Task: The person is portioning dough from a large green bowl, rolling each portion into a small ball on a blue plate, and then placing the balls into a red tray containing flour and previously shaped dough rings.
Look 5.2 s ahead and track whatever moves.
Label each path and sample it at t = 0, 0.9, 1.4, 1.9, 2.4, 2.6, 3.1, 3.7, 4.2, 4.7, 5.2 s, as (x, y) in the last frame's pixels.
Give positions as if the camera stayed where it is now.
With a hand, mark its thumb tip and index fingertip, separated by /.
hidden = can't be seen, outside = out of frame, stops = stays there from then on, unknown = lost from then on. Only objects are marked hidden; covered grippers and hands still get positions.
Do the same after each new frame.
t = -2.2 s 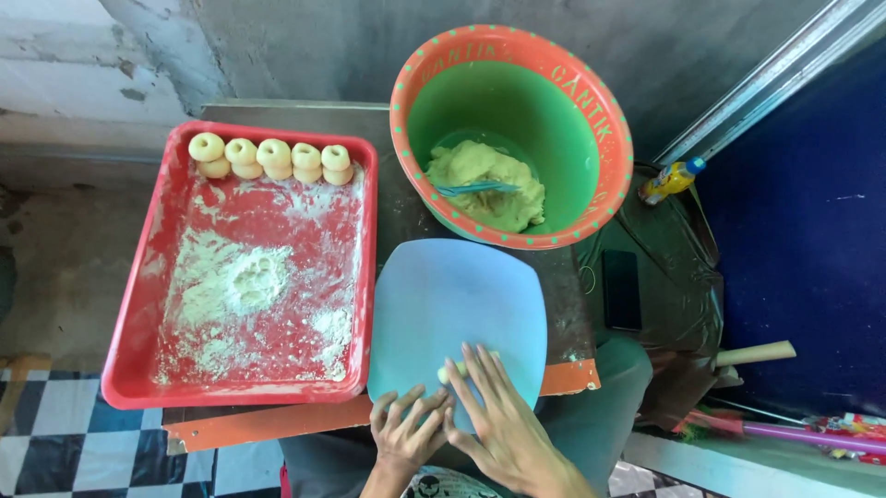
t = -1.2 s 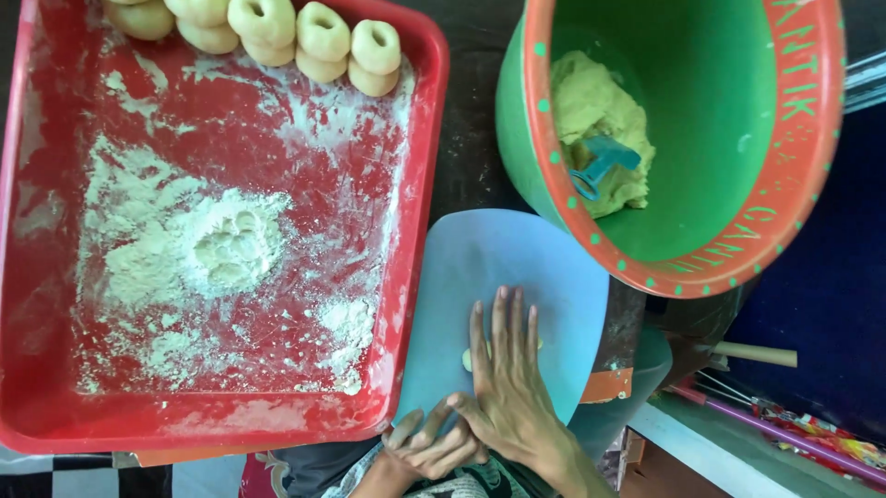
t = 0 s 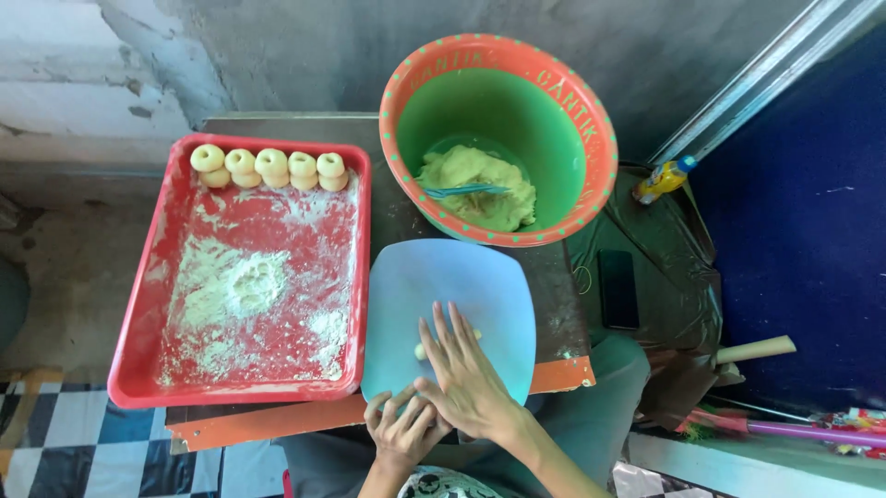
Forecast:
small pale yellow dough piece: (447, 344) (437, 343) (423, 294) (427, 295) (449, 350) (455, 364) (447, 353) (412, 290) (420, 284) (446, 340) (446, 355)
left hand: (442, 399)/(431, 405) (446, 409)/(438, 393) (437, 407)/(431, 397) (428, 395)/(429, 388) (439, 399)/(429, 395) (429, 396)/(431, 391) (430, 408)/(430, 399) (424, 400)/(424, 395) (447, 416)/(426, 387) (450, 412)/(428, 390) (445, 414)/(429, 383)
right hand: (415, 380)/(423, 320) (414, 394)/(430, 335) (377, 305)/(395, 251) (366, 300)/(387, 237) (423, 399)/(423, 338) (439, 433)/(436, 370) (419, 408)/(428, 352) (366, 299)/(381, 244) (356, 269)/(374, 210) (404, 375)/(416, 312) (418, 421)/(427, 356)

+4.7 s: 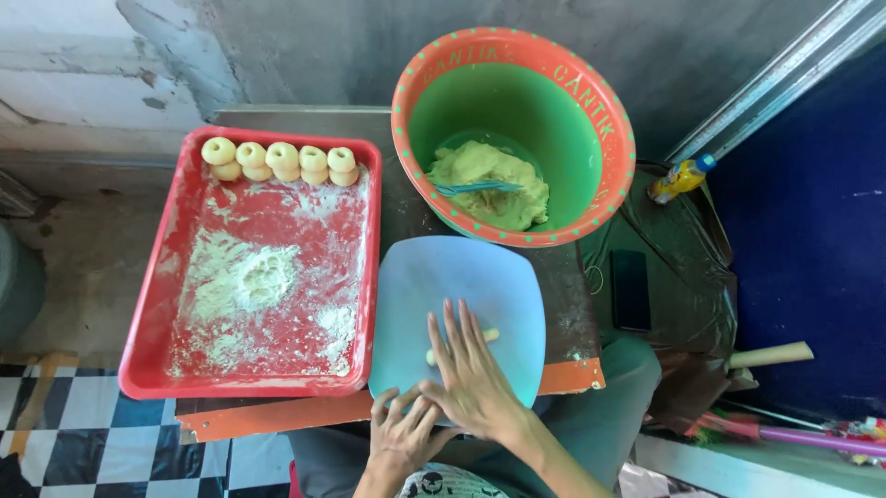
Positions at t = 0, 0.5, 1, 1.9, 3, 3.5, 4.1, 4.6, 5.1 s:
small pale yellow dough piece: (462, 346) (462, 362) (441, 331) (434, 316) (444, 343) (426, 295) (437, 332) (436, 349) (433, 336)
left hand: (464, 420)/(442, 397) (459, 421)/(443, 389) (458, 427)/(433, 407) (456, 412)/(434, 388) (443, 417)/(432, 396) (451, 407)/(429, 388) (455, 408)/(427, 390) (443, 409)/(432, 384) (439, 416)/(432, 394)
right hand: (419, 382)/(432, 316) (432, 430)/(442, 361) (404, 363)/(422, 304) (384, 326)/(394, 264) (408, 384)/(416, 328) (379, 293)/(390, 241) (394, 358)/(401, 298) (424, 395)/(422, 340) (399, 372)/(408, 320)

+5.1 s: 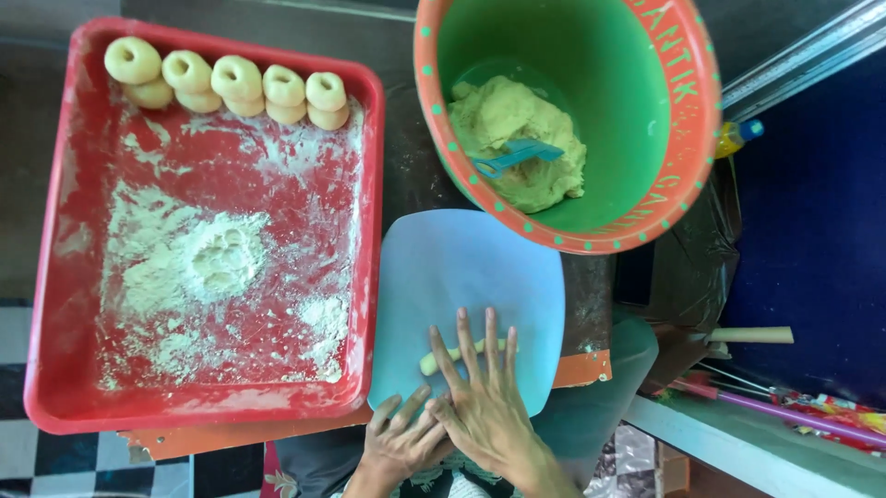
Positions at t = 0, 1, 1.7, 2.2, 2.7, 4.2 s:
small pale yellow dough piece: (464, 353) (445, 293) (484, 383) (470, 346) (442, 289) (485, 377)
left hand: (456, 425)/(451, 405) (472, 420)/(449, 396) (461, 416)/(453, 399) (459, 418)/(446, 396) (470, 420)/(445, 401) (447, 407)/(446, 393)
right hand: (424, 398)/(432, 330) (379, 274)/(402, 199) (458, 446)/(455, 370) (419, 381)/(438, 311) (383, 271)/(399, 197) (446, 440)/(445, 361)

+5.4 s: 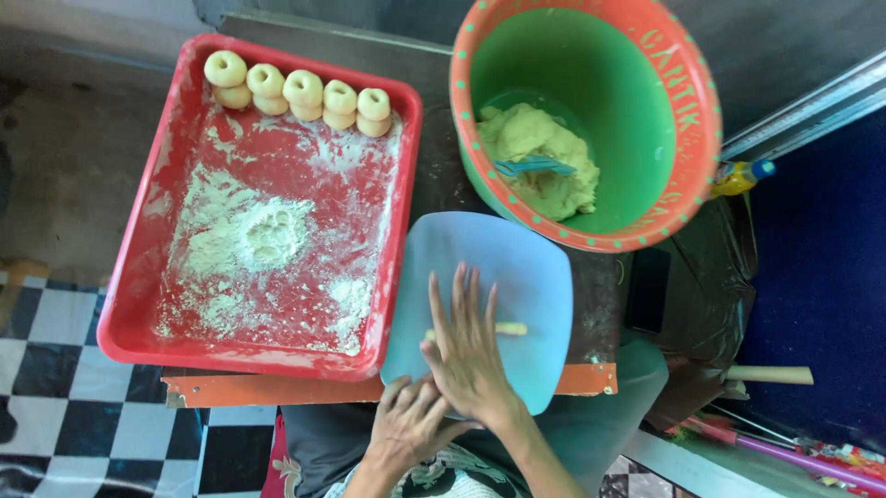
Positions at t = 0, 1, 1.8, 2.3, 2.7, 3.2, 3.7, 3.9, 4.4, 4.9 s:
small pale yellow dough piece: (476, 331) (503, 367) (528, 431) (524, 437) (524, 438) (518, 446) (510, 439) (524, 445) (515, 437) (499, 426)
left hand: (477, 420)/(452, 384) (511, 396)/(497, 366) (517, 445)/(521, 414) (506, 450)/(517, 414) (513, 466)/(514, 449) (515, 470)/(509, 473) (505, 454)/(485, 411) (517, 463)/(507, 439) (523, 462)/(490, 383) (508, 446)/(505, 395)
right hand: (418, 343)/(434, 278) (515, 400)/(515, 377) (530, 442)/(537, 421) (532, 467)/(532, 432) (526, 451)/(545, 458) (513, 462)/(530, 473) (523, 463)/(561, 438) (532, 467)/(552, 479) (529, 448)/(536, 437) (559, 442)/(562, 402)

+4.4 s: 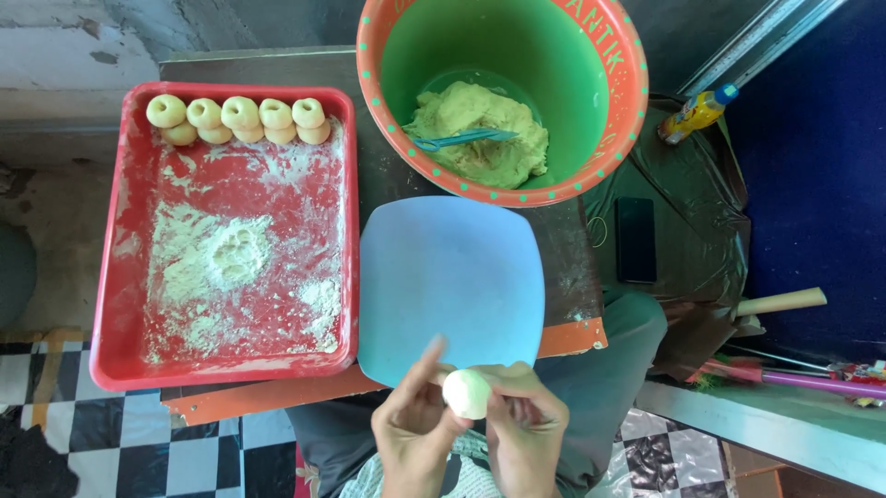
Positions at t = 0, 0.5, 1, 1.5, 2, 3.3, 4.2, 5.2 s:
small pale yellow dough piece: (467, 393) (447, 383) (466, 402) (464, 412) (442, 374) hidden hidden hidden
left hand: (477, 415)/(442, 347) (459, 401)/(450, 353) (459, 420)/(465, 376) (453, 408)/(443, 410) (356, 337)/(406, 270) (407, 357)/(462, 317) (447, 366)/(476, 319) (451, 363)/(478, 308)
right hand: (479, 401)/(485, 388) (502, 388)/(502, 350) (479, 410)/(458, 381) (466, 457)/(474, 386) (451, 400)/(439, 347) (447, 395)/(437, 305) (413, 398)/(385, 323) (404, 412)/(380, 329)

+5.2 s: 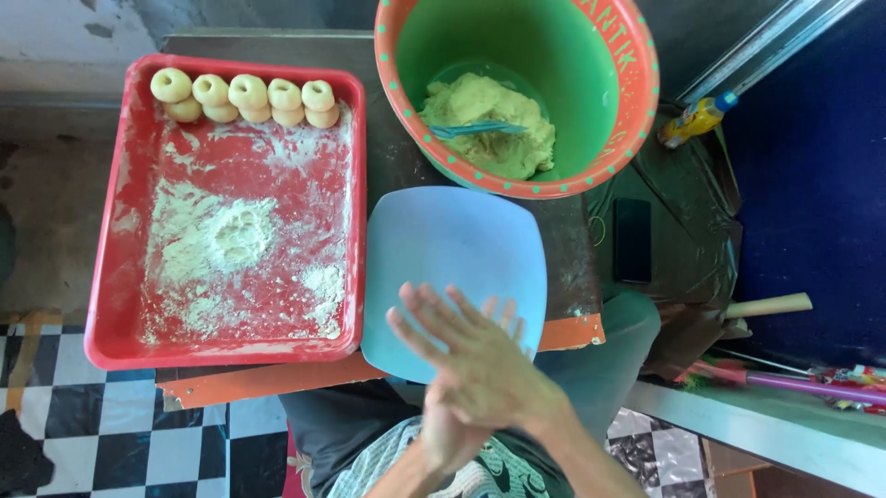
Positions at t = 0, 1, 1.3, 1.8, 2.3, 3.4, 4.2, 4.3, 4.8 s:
small pale yellow dough piece: hidden hidden hidden (474, 379) (460, 374) (453, 389) (448, 400) (444, 400) (444, 411)
left hand: (466, 348)/(491, 296) (451, 393)/(463, 298) (382, 361)/(458, 283) (447, 310)/(495, 288) (414, 313)/(483, 292) (424, 316)/(491, 317) (398, 343)/(472, 322) (387, 346)/(461, 317) (390, 386)/(456, 336)
right hand: (420, 395)/(395, 312) (417, 392)/(378, 336) (408, 490)/(360, 400) (522, 376)/(505, 340) (468, 397)/(472, 372) (468, 417)/(465, 385) (467, 411)/(465, 393) (462, 426)/(467, 401) (464, 436)/(468, 419)

